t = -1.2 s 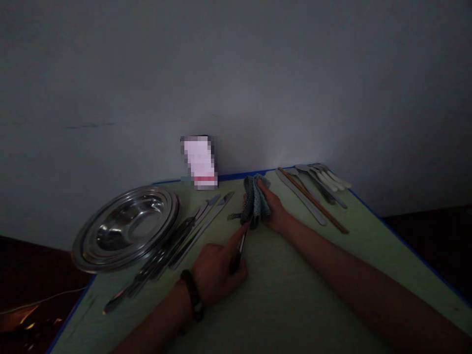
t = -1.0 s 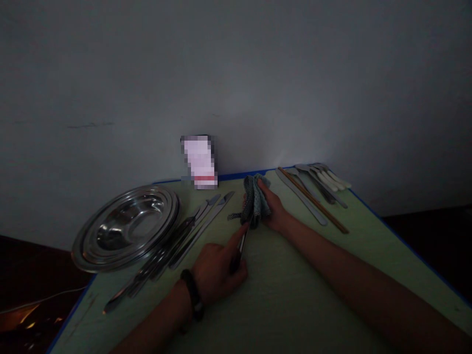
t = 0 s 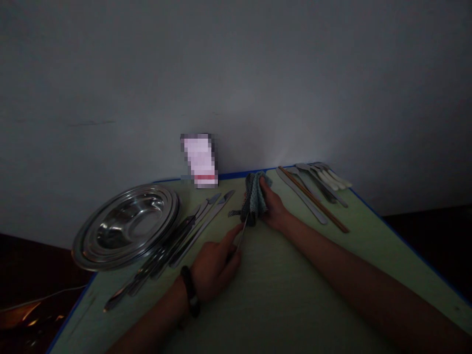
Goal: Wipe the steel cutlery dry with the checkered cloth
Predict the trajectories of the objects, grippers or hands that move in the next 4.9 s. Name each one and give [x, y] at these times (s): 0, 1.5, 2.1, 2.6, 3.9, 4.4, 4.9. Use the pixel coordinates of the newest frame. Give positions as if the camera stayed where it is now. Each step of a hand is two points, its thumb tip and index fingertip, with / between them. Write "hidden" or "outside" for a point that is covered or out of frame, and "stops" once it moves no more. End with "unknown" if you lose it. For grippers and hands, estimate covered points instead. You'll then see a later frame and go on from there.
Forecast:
checkered cloth: [254, 198] [257, 195] [250, 193] [241, 197] [249, 194] [243, 204] [245, 207]
left hand: [239, 251]/[247, 228] [243, 240]/[236, 237] [242, 236]/[233, 236] [243, 240]/[247, 227] [250, 263]/[258, 263] [244, 243]/[249, 247] [243, 246]/[250, 249]
right hand: [259, 176]/[250, 184] [270, 175]/[258, 181] [246, 189]/[245, 187] [235, 200]/[236, 193] [249, 184]/[245, 189] [239, 199]/[238, 191] [243, 189]/[240, 193]

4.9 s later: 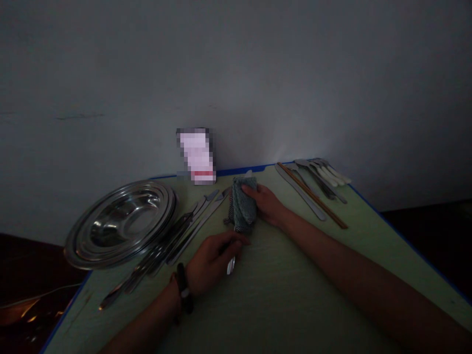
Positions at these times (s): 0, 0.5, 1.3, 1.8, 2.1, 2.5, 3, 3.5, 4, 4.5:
checkered cloth: [243, 204] [250, 193] [238, 206] [243, 202] [246, 199] [242, 205] [267, 195] [267, 196] [270, 199] [271, 199]
steel table knife: [238, 228] [240, 220] [234, 223] [243, 221] [238, 225] [235, 226] [251, 224] [252, 226] [254, 228] [255, 229]
left hand: [241, 243]/[248, 246] [239, 242]/[246, 250] [237, 237]/[244, 244] [242, 253]/[251, 259] [241, 251]/[249, 256] [240, 248]/[248, 252] [248, 264]/[252, 261] [255, 280]/[254, 262] [250, 279]/[257, 247] [247, 279]/[260, 234]
right hand: [241, 185]/[238, 189] [258, 174]/[253, 179] [236, 189]/[236, 201] unknown

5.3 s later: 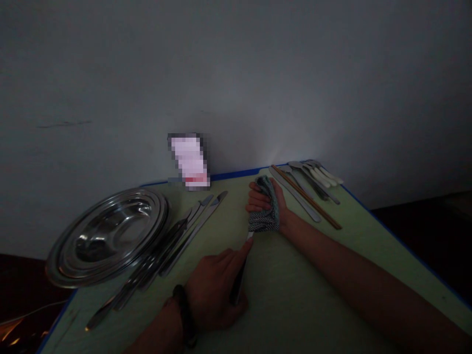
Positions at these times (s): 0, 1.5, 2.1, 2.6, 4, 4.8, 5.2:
checkered cloth: [268, 206] [266, 207] [267, 208] [261, 204] [244, 199] stops
steel table knife: [250, 237] [248, 236] [249, 237] [246, 234] [238, 227] [236, 233] [238, 232]
left hand: [236, 292]/[255, 239] [233, 294]/[252, 239] [233, 293]/[252, 239] [236, 282]/[249, 235] [235, 251]/[238, 225] [233, 258]/[239, 223] [235, 257]/[237, 223]
right hand: [263, 176]/[263, 190] [258, 178]/[264, 194] [257, 179]/[264, 194] [255, 180]/[260, 191] [250, 178]/[241, 184] [246, 184]/[238, 186] [247, 181]/[238, 182]

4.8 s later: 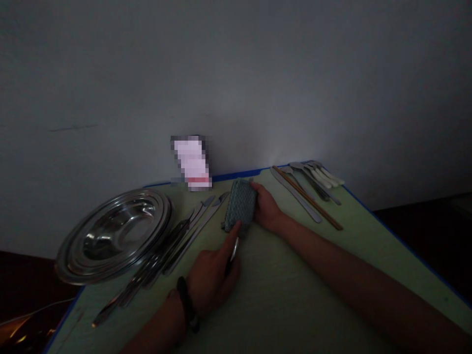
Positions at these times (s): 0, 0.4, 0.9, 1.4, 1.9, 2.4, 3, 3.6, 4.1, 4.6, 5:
checkered cloth: [240, 205] [243, 202] [246, 198] [240, 206] [251, 197] [246, 199] [237, 201] [234, 206] [233, 201] [233, 200] [238, 195]
steel table knife: [237, 234] [239, 233] [237, 226] [230, 231] [244, 224] [243, 226] [239, 218] [236, 211] [232, 208] [232, 207] [232, 222]
left hand: [235, 258]/[240, 224] [236, 258]/[239, 223] [230, 251]/[243, 243] [226, 255]/[236, 261] [239, 260]/[226, 249] [242, 253]/[235, 249] [238, 247]/[242, 229] [233, 241]/[233, 232] [228, 235]/[228, 229] [231, 237]/[226, 224] [232, 247]/[236, 233]
right hand: [248, 185]/[239, 187] [248, 183]/[239, 183] [258, 178]/[247, 179] [246, 181]/[234, 185] [260, 177]/[250, 180] [249, 185]/[241, 184] [235, 192]/[231, 194] [229, 204]/[226, 201] [230, 226]/[224, 200] [228, 224]/[226, 199] [232, 210]/[231, 196]

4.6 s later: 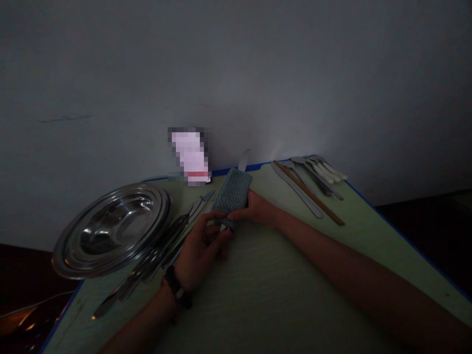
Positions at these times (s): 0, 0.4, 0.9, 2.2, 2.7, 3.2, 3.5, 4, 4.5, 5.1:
checkered cloth: [232, 195] [237, 190] [233, 199] [244, 195] [239, 202] [244, 193] [240, 198] [249, 193] [238, 207] [260, 232]
steel table knife: [232, 202] [231, 217] [235, 219] [238, 225] [231, 231] [236, 224] [233, 225] [242, 216] [238, 203] [225, 216]
left hand: [230, 232]/[225, 218] [231, 242]/[235, 228] [235, 244]/[242, 233] [234, 259]/[245, 267] [231, 253]/[242, 261] [229, 253]/[240, 266] [229, 249]/[240, 261] [237, 256]/[234, 233] [237, 243]/[214, 230] [206, 216]/[210, 229]
right hand: [227, 219]/[225, 193] [231, 205]/[230, 190] [239, 180]/[230, 188] [255, 174]/[241, 173] [241, 179]/[231, 186] [257, 171]/[243, 173] [247, 174]/[237, 179] [258, 170]/[251, 176] [239, 181]/[233, 191] [231, 225]/[240, 233]

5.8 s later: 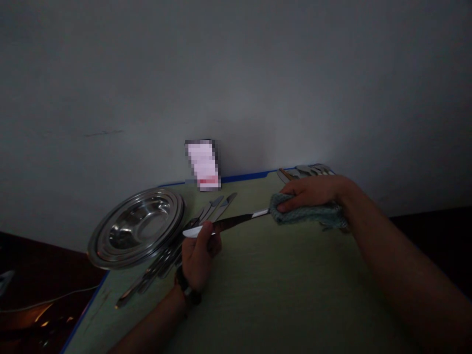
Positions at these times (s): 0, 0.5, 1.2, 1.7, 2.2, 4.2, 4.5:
checkered cloth: [308, 212] [294, 222] [274, 234] stops
steel table knife: [240, 219] [208, 215] [300, 186] [301, 188] [301, 192] [300, 197] [300, 197]
left hand: [212, 220]/[211, 244] [181, 214]/[180, 223] [282, 146]/[279, 173] [289, 162]/[276, 173] [287, 170]/[276, 180] [291, 185]/[281, 172] [292, 184]/[282, 172]
right hand: [278, 212]/[278, 219] [273, 221]/[274, 220] [292, 175]/[290, 188] [299, 186]/[300, 190] [302, 189]/[302, 189] [298, 187]/[299, 186] [300, 184]/[301, 183]

